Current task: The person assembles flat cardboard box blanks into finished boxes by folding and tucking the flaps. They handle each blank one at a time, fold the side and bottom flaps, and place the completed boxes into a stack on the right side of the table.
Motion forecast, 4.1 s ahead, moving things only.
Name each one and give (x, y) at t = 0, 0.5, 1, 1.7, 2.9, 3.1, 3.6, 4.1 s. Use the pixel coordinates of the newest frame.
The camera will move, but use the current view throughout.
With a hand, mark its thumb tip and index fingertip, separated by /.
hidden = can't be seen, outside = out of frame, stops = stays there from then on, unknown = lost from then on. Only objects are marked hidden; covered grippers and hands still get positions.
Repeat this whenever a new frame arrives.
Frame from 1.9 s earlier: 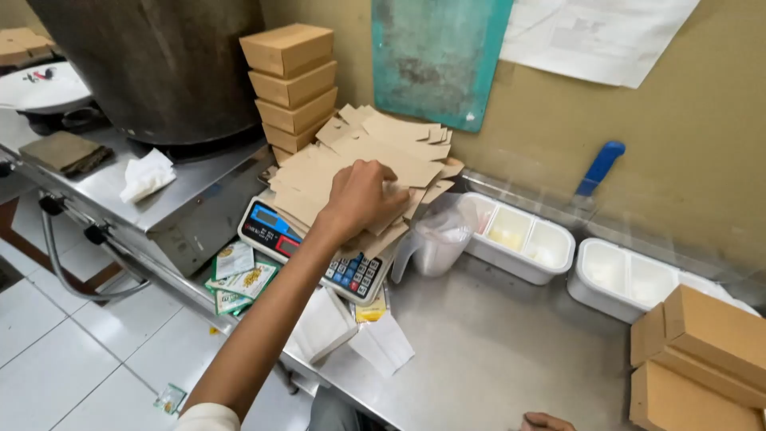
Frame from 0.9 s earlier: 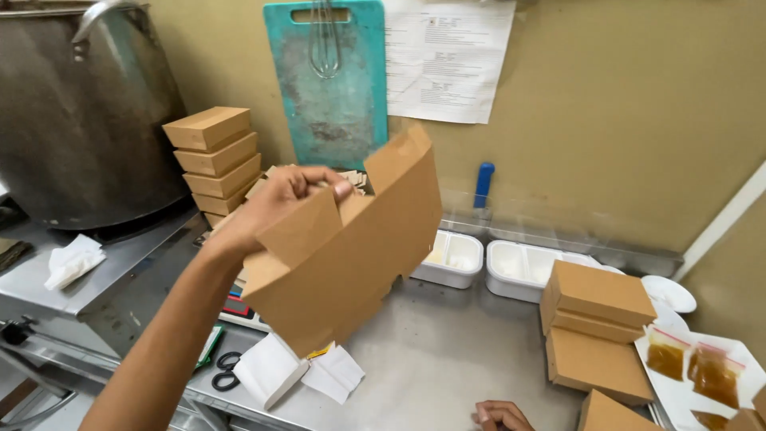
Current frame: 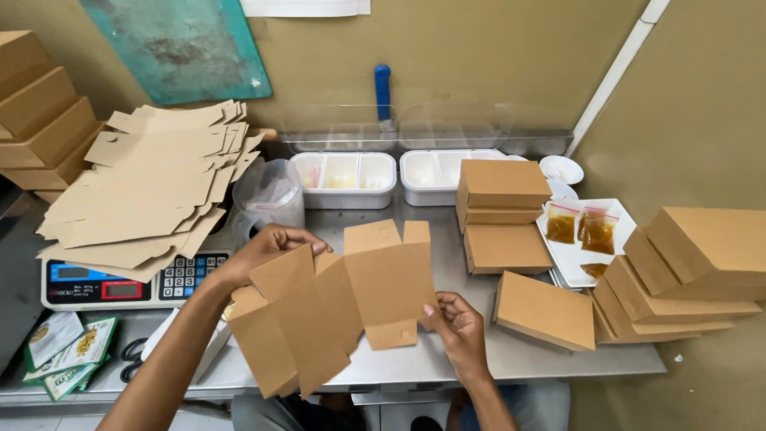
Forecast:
flat brown cardboard box blank: (335, 305) (356, 332) (354, 330) (371, 273) (357, 255) stops
left hand: (320, 248)/(327, 256) (329, 258)/(322, 222) outside/(368, 352) (286, 258)/(290, 240) (404, 290)/(421, 253) (401, 297)/(418, 262) (391, 298)/(410, 263) (392, 296)/(409, 263)
right hand: (426, 307)/(427, 300) (432, 321)/(439, 293) (414, 335)/(421, 299) (485, 332)/(472, 289) (407, 304)/(406, 278) (403, 304)/(407, 284) (393, 313)/(427, 261) (409, 289)/(433, 257)

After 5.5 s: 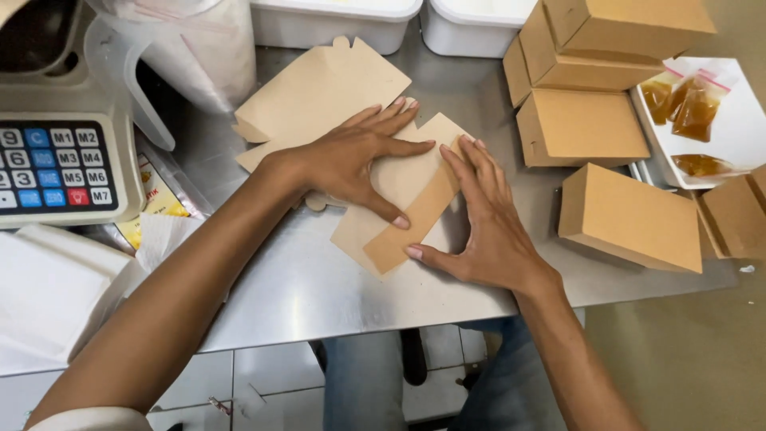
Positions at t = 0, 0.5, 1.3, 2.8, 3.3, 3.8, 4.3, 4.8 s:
flat brown cardboard box blank: (353, 150) (354, 152) (354, 153) (351, 162) (353, 166) stops
left hand: (404, 229)/(436, 142) (401, 235)/(436, 143) (398, 241)/(424, 120) (399, 248)/(432, 133) (403, 255)/(436, 137) stops
right hand: (409, 252)/(441, 147) (408, 251)/(445, 142) (455, 193)/(485, 145) (424, 245)/(470, 139) (410, 268)/(449, 147) (434, 230)/(466, 143) (467, 200)/(491, 145) (477, 182)/(494, 149)

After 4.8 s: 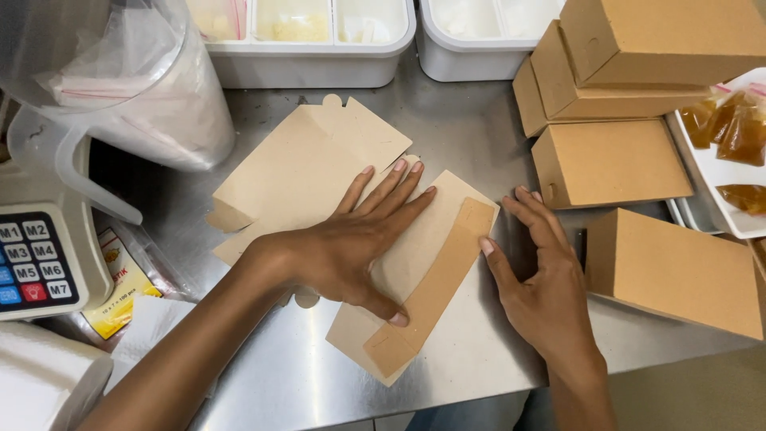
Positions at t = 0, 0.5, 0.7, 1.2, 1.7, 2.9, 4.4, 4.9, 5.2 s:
right hand: (486, 242)/(505, 199) (475, 258)/(512, 204) (434, 300)/(488, 202) (413, 349)/(453, 220) (436, 295)/(476, 202) (490, 231)/(501, 191) (443, 299)/(466, 213) (477, 259)/(501, 198) (483, 241)/(504, 195)

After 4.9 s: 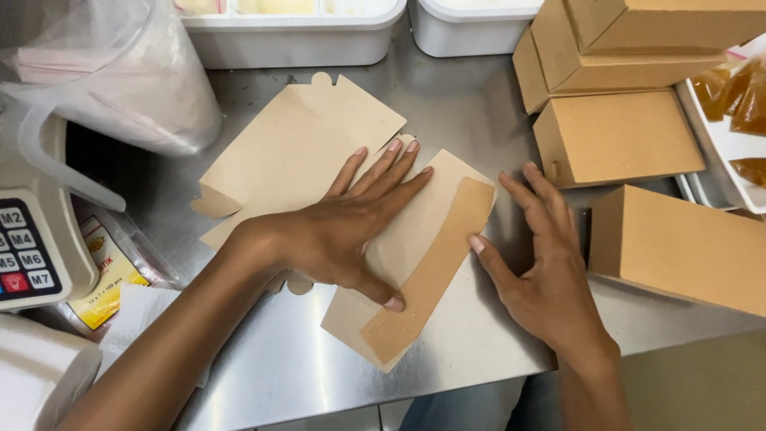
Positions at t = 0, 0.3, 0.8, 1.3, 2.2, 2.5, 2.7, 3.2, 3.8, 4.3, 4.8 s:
flat brown cardboard box blank: (343, 213) (343, 212) (343, 214) (336, 214) (340, 214) (338, 212) (337, 211) (346, 216) (361, 227) (382, 233) (385, 232)
left hand: (403, 312)/(435, 170) (401, 313)/(435, 171) (401, 316)/(436, 172) (399, 317)/(435, 172) (401, 315)/(435, 173) (401, 315)/(436, 171) (402, 315)/(435, 172) (410, 311)/(435, 160) (401, 357)/(463, 197) (399, 378)/(467, 213) (399, 369)/(465, 220)
right hand: (475, 241)/(501, 177) (482, 222)/(504, 173) (469, 238)/(493, 187) (419, 321)/(450, 198) (447, 267)/(470, 194) (463, 253)/(477, 194) (474, 242)/(483, 195) (494, 247)/(487, 215) (474, 339)/(455, 306) (520, 353)/(505, 329) (504, 346)/(493, 330)

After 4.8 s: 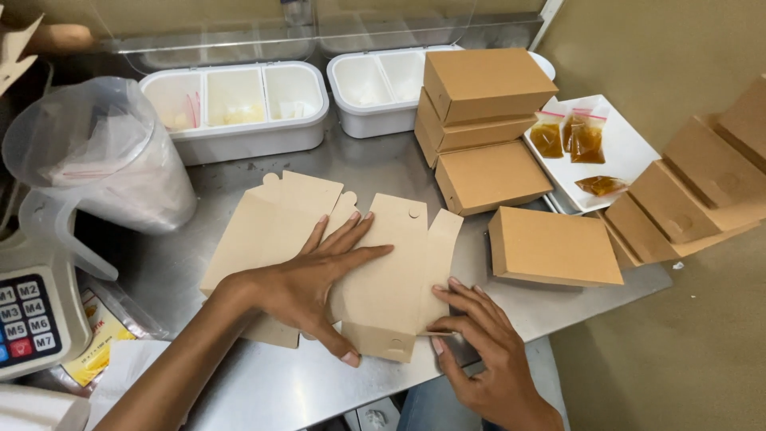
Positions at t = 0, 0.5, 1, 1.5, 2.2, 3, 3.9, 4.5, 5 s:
flat brown cardboard box blank: (333, 263) (344, 262) (364, 299) (341, 320) (318, 278) (308, 266) (314, 270) (306, 263) (303, 259)
left hand: (354, 369)/(394, 248) (313, 244)/(369, 217) (259, 287)/(254, 193) (408, 299)/(392, 280) (400, 320)/(414, 254) (381, 318)/(399, 237) (381, 319)/(398, 239) (378, 307)/(395, 237) (375, 295)/(395, 235)
right hand: (437, 338)/(428, 328) (444, 297)/(441, 287) (457, 182)/(450, 187) (455, 272)/(466, 237) (409, 321)/(408, 274) (406, 279)/(419, 220) (420, 254)/(424, 227) (415, 240)/(423, 222) (383, 330)/(392, 234)

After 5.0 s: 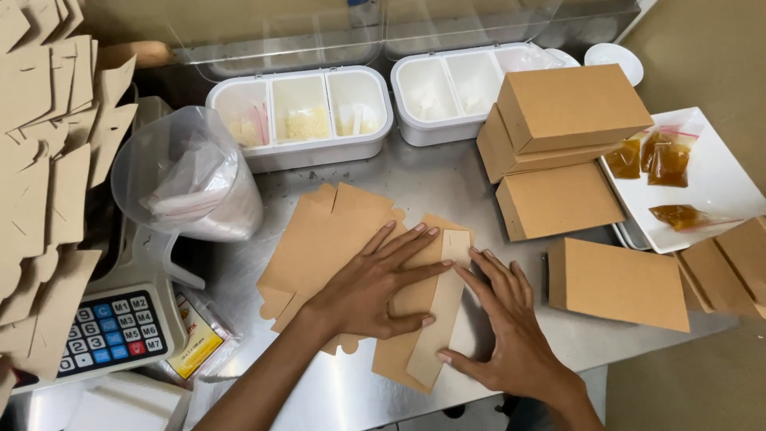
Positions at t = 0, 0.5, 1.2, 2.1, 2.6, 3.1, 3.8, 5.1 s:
right hand: (436, 352)/(451, 265) (455, 310)/(468, 245) (470, 264)/(472, 233) (440, 380)/(473, 291) (441, 346)/(472, 278) (452, 297)/(481, 239) (465, 260)/(479, 234) (446, 337)/(467, 278)

